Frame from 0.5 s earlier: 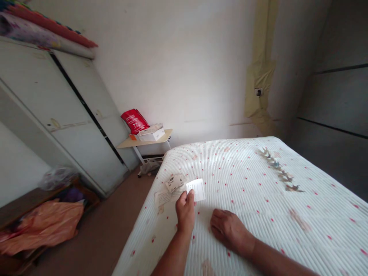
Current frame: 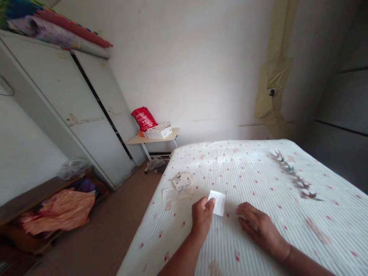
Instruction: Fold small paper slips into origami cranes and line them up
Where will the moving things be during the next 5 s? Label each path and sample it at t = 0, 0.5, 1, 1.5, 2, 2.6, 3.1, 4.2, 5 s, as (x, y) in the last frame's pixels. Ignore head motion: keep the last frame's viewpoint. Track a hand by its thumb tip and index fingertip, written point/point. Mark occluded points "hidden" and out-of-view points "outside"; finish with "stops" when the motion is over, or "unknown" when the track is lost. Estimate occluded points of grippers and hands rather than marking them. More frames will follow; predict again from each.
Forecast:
small white printed paper slip: (217, 202) (189, 185) (230, 207) (231, 211) (231, 208) stops
left hand: (212, 199)/(207, 211) (191, 186)/(192, 193) (228, 200)/(224, 211) (219, 212)/(223, 211) (224, 213)/(224, 218) (221, 211)/(221, 214) (219, 210)/(220, 211) (233, 225)/(236, 218) (234, 227)/(236, 219)
right hand: (242, 217)/(237, 218) (240, 216)/(237, 222) (243, 214)/(233, 207) (241, 217)/(243, 223) (239, 209)/(240, 216) (239, 205)/(241, 211) (239, 205)/(241, 210) (237, 206)/(238, 206) (240, 206)/(242, 207)

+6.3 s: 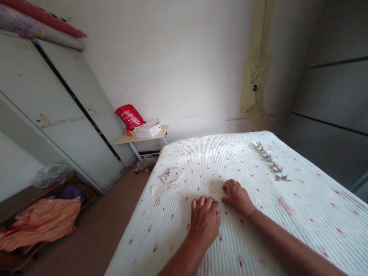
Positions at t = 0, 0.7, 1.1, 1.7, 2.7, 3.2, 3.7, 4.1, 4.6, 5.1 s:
left hand: (218, 213)/(220, 206) (215, 211)/(219, 204) (196, 200)/(199, 197) (204, 202)/(206, 202) (212, 200)/(207, 194) (208, 201)/(205, 196) (201, 201)/(203, 197) (208, 200)/(204, 197) (205, 202)/(206, 196) (208, 203)/(209, 196)
right hand: (228, 197)/(225, 192) (224, 198)/(221, 203) (224, 199)/(221, 203) (224, 199)/(221, 202) (224, 199)/(220, 202) (224, 198)/(220, 201) (223, 198)/(221, 201) (219, 198)/(220, 200) (231, 196)/(224, 194) (223, 198)/(220, 192)

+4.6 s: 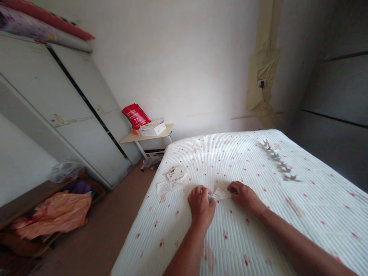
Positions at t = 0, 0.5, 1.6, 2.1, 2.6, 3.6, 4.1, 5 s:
left hand: (210, 200)/(211, 194) (213, 201)/(214, 195) (215, 201)/(218, 192) (211, 201)/(216, 202) (208, 202)/(215, 203) (210, 198)/(209, 200) (209, 199)/(209, 200) (211, 201)/(216, 200)
right hand: (236, 195)/(229, 193) (228, 197)/(224, 191) (227, 197)/(227, 198) (231, 201)/(221, 194) (226, 204)/(226, 207) (224, 192)/(226, 196) stops

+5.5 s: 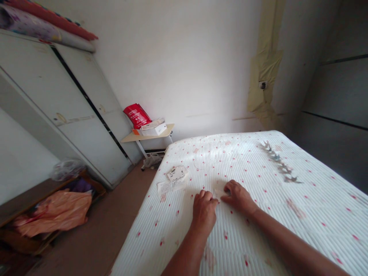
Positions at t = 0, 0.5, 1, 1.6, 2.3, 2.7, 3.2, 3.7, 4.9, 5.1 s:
left hand: (216, 202)/(219, 204) (216, 202)/(220, 203) (213, 203)/(220, 203) (217, 200)/(215, 199) (207, 204)/(212, 201) (205, 204)/(208, 202) (211, 202)/(209, 202) (211, 204)/(211, 200) (211, 205)/(215, 198) (212, 205)/(216, 196)
right hand: (226, 196)/(226, 193) (229, 196)/(227, 192) (233, 192)/(228, 191) (228, 196)/(224, 198) (229, 197)/(224, 198) (229, 197)/(224, 198) (226, 197)/(225, 197) (230, 199)/(222, 189) stops

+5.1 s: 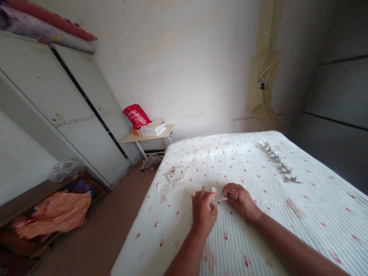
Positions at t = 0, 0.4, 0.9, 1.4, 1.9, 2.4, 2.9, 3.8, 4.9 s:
small white printed paper slip: (219, 195) (220, 195) (219, 196) (216, 200) (221, 204) (222, 197) (221, 203) (220, 199) (221, 200)
left hand: (211, 206)/(216, 196) (213, 204)/(218, 195) (213, 199)/(214, 198) (210, 195)/(211, 195) (211, 200)/(211, 189) (217, 204)/(222, 203) (209, 206)/(218, 203) (212, 200)/(212, 204) (213, 203)/(216, 199)
right hand: (230, 198)/(226, 199) (229, 198)/(227, 197) (224, 198)/(221, 197) (221, 201)/(222, 206) (224, 196)/(225, 196) (227, 192)/(227, 188) (234, 207)/(223, 200) (228, 196)/(230, 204) (229, 196)/(230, 200)

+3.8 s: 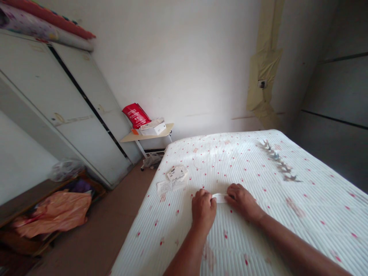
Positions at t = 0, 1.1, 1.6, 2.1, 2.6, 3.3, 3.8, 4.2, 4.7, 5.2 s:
left hand: (212, 199)/(212, 202) (213, 202)/(216, 198) (214, 202)/(215, 198) (214, 202)/(215, 197) (214, 202)/(215, 198) (217, 202)/(214, 197) (210, 202)/(213, 196) (208, 203)/(213, 196) (209, 204)/(212, 193) (212, 203)/(215, 196)
right hand: (228, 195)/(230, 202) (229, 195)/(230, 198) (225, 197)/(226, 191) (228, 199)/(226, 189) (232, 196)/(228, 189) (230, 199)/(226, 190) (232, 198)/(227, 190) (234, 198)/(227, 190) (230, 201)/(224, 190) (231, 201)/(226, 197)

